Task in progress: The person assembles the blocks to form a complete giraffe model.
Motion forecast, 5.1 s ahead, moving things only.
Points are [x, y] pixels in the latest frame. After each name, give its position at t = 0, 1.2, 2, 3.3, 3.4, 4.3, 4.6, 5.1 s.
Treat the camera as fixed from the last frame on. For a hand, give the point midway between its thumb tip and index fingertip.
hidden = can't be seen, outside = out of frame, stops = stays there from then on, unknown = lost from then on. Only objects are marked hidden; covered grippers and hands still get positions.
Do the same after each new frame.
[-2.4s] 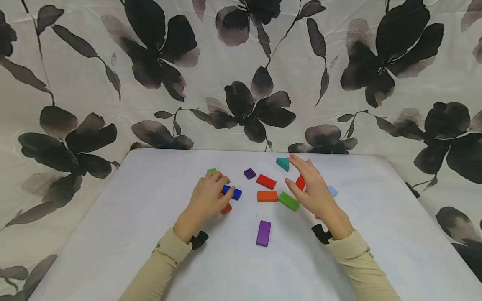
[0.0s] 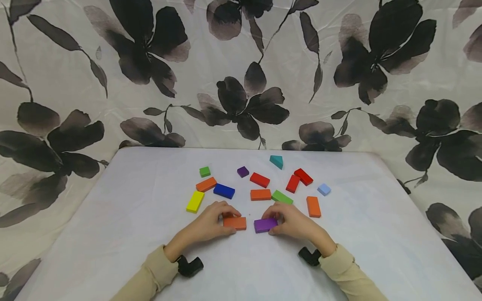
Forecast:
left hand: [232, 222] [243, 219] [245, 219] [245, 219] [245, 218] [245, 218] [239, 207] [221, 190]

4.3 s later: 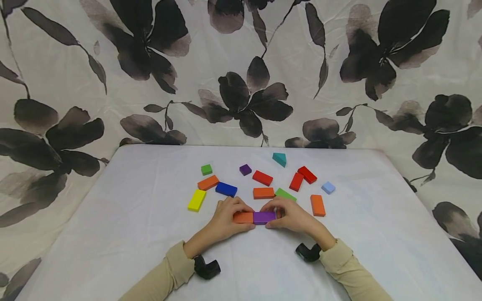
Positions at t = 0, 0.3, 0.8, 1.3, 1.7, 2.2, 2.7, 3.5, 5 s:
dark blue rectangular block: [226, 190] [226, 190] [226, 190] [225, 188] [224, 198] [234, 237] [239, 238] [242, 232] [243, 229]
left hand: [247, 218] [242, 206] [223, 188] [222, 189] [222, 200] [232, 236] [235, 235] [239, 220] [241, 224]

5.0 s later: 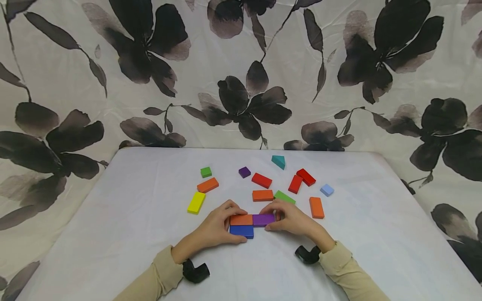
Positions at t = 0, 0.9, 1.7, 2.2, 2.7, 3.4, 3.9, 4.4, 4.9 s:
orange rectangular block: [263, 196] [263, 196] [262, 196] [262, 196] [260, 187] [263, 210] [266, 235] stops
right hand: [255, 220] [259, 194] [257, 195] [256, 195] [255, 188] [259, 210] [260, 234] [254, 228] [252, 228]

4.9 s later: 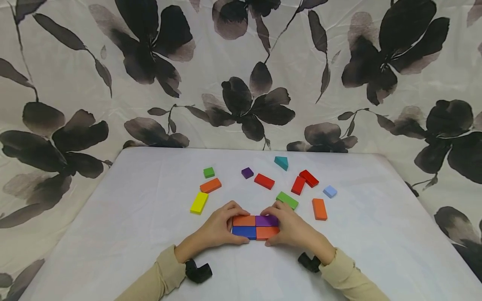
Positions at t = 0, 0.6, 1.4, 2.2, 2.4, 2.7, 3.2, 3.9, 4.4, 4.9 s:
green rectangular block: [287, 200] [287, 200] [287, 200] [287, 202] [288, 205] [294, 218] [294, 251] [278, 255] [277, 252] [277, 252]
right hand: [255, 229] [260, 227] [260, 226] [280, 203] [281, 205] [285, 219] [283, 255] [266, 259] [265, 246] [261, 239]

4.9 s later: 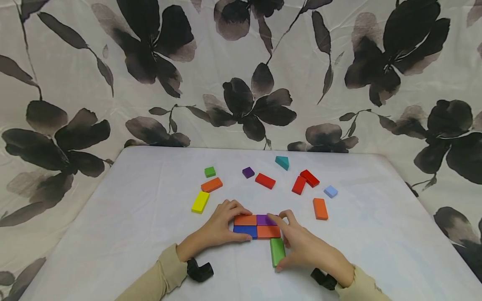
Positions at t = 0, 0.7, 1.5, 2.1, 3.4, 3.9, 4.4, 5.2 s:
right hand: [262, 239] [261, 238] [260, 239] [259, 241] [263, 240] [293, 197] [320, 188] [321, 191]

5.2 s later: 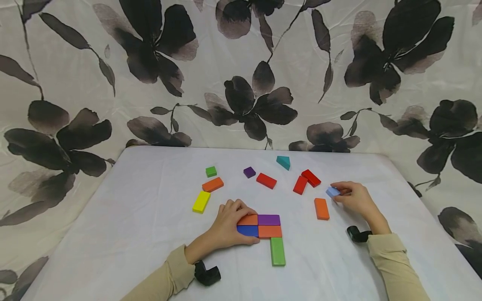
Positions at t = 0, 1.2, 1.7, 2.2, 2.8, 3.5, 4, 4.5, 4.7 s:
light blue square block: [333, 192] [320, 205] [290, 247] [282, 281] [280, 276] stops
right hand: [323, 190] [310, 206] [278, 248] [270, 282] [266, 273] [261, 273] stops

